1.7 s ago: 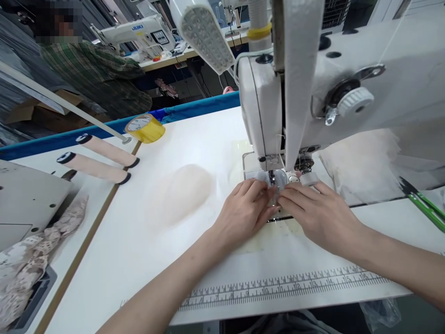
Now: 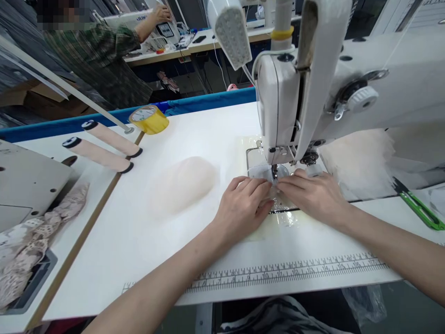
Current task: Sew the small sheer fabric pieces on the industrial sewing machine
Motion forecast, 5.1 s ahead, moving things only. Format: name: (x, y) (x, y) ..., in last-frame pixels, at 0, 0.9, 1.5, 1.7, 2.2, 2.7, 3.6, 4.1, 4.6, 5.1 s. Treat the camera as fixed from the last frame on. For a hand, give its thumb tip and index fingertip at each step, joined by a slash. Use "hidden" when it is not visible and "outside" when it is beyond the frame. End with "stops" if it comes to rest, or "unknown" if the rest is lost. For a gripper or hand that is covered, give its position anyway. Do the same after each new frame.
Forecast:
sheer pale pink fabric piece: (273, 186) (274, 180) (272, 179) (271, 178) (271, 178) (270, 177) (264, 175) (211, 242) (176, 189) (189, 185)
left hand: (269, 198)/(275, 186) (273, 202)/(281, 193) (273, 202)/(282, 193) (273, 200)/(281, 191) (273, 201)/(280, 190) (273, 204)/(275, 191) (252, 185)/(255, 188) (205, 217)/(210, 219) (162, 162)/(171, 167) (166, 166)/(173, 159)
right hand: (290, 184)/(282, 187) (288, 197)/(281, 195) (288, 198)/(280, 194) (288, 197)/(283, 195) (295, 187)/(281, 183) (303, 186)/(282, 186) (295, 190)/(280, 179) (221, 211)/(229, 222) (191, 170)/(195, 177) (216, 172)/(209, 167)

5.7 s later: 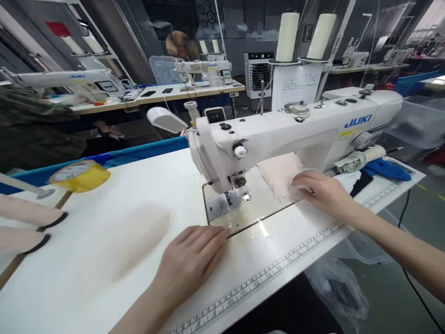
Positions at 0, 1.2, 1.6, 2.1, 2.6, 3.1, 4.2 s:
sheer pale pink fabric piece: (285, 176) (286, 263) (258, 276) (243, 271) (239, 243) (231, 243) (230, 244)
left hand: (222, 245)/(232, 236) (272, 230)/(262, 248) (248, 246)/(245, 265) (246, 261)/(238, 243) (234, 232)/(226, 232) (225, 229)/(226, 230) (224, 230)/(226, 232)
right hand: (302, 188)/(291, 187) (262, 232)/(295, 230) (241, 245)/(271, 246) (236, 248)/(248, 252) (235, 228)/(239, 232) (235, 226)/(230, 225) (235, 227)/(230, 225)

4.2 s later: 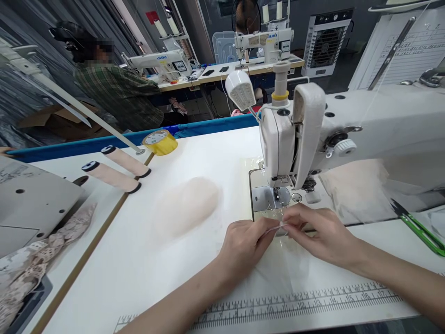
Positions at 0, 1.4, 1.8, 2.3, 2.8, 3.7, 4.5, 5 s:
sheer pale pink fabric piece: (280, 246) (283, 251) (284, 231) (284, 223) (284, 215) stops
left hand: (274, 227)/(276, 229) (276, 232)/(279, 236) (277, 227)/(279, 217) (284, 230)/(286, 212) (284, 225)/(284, 205) (282, 222)/(283, 205) (278, 216)/(284, 211) (281, 218)/(276, 230)
right hand: (288, 228)/(283, 225) (291, 233)/(287, 237) (281, 211)/(283, 215) (294, 211)/(287, 204) (295, 207)/(287, 201) (296, 206)/(289, 200) (300, 214)/(292, 216) (299, 211)/(288, 212)

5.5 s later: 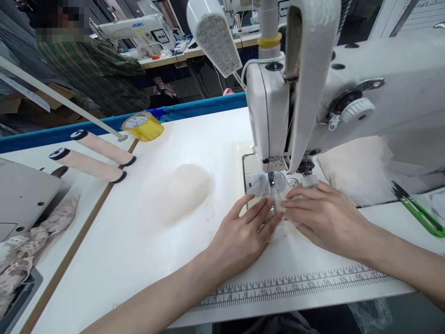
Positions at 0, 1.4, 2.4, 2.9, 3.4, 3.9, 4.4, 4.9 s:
sheer pale pink fabric piece: (273, 197) (273, 190) (271, 184) (271, 184) (271, 187) (272, 188) (276, 193) (276, 192)
left hand: (273, 229)/(282, 214) (270, 213)/(281, 200) (268, 203)/(276, 194) (268, 199)/(273, 190) (268, 198)/(273, 189) (264, 198)/(269, 193) (274, 210)/(275, 191) (277, 211)/(276, 191)
right hand: (295, 208)/(287, 216) (289, 196)/(283, 203) (291, 190)/(281, 193) (290, 187)/(282, 189) (291, 184)/(280, 184) (297, 196)/(274, 195) (304, 192)/(281, 186) (296, 191)/(281, 187)

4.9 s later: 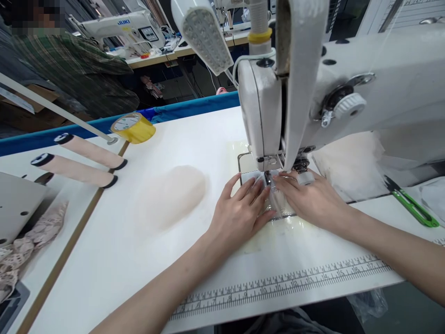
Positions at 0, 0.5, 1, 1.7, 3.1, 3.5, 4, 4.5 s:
sheer pale pink fabric piece: (273, 190) (274, 189) (270, 196) (271, 192) (270, 189) (269, 185) (268, 185) (266, 182)
left hand: (275, 210)/(273, 189) (275, 211)/(273, 190) (272, 217)/(271, 211) (271, 213)/(276, 199) (266, 207)/(272, 194) (261, 209)/(272, 197) (270, 214)/(275, 198) (270, 210)/(271, 192)
right hand: (293, 189)/(278, 185) (291, 190)/(278, 188) (283, 228)/(277, 197) (286, 203)/(282, 209) (288, 202)/(280, 207) (287, 201)/(276, 204) (285, 198)/(277, 198) (277, 200)/(275, 191)

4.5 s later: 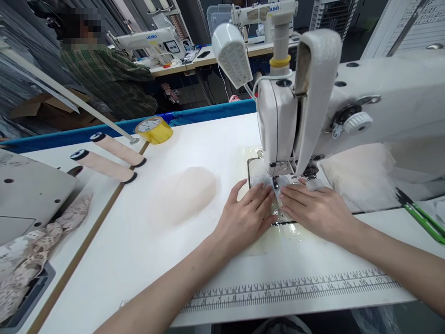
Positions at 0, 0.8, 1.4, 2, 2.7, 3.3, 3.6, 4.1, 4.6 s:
sheer pale pink fabric piece: (273, 186) (274, 188) (271, 189) (271, 230) (274, 229) stops
left hand: (277, 213)/(278, 195) (277, 206)/(276, 187) (278, 218)/(281, 204) (272, 206)/(265, 213) (274, 205)/(271, 204) (279, 217)/(280, 215) (273, 216)/(283, 209) (272, 216)/(283, 209) (270, 215)/(278, 214)
right hand: (284, 204)/(282, 196) (285, 200)/(283, 188) (293, 191)/(293, 186) (282, 225)/(282, 221) (291, 222)/(283, 202) (287, 213)/(280, 208) (287, 211)/(282, 212) (292, 210)/(283, 212) (293, 213)/(283, 215)

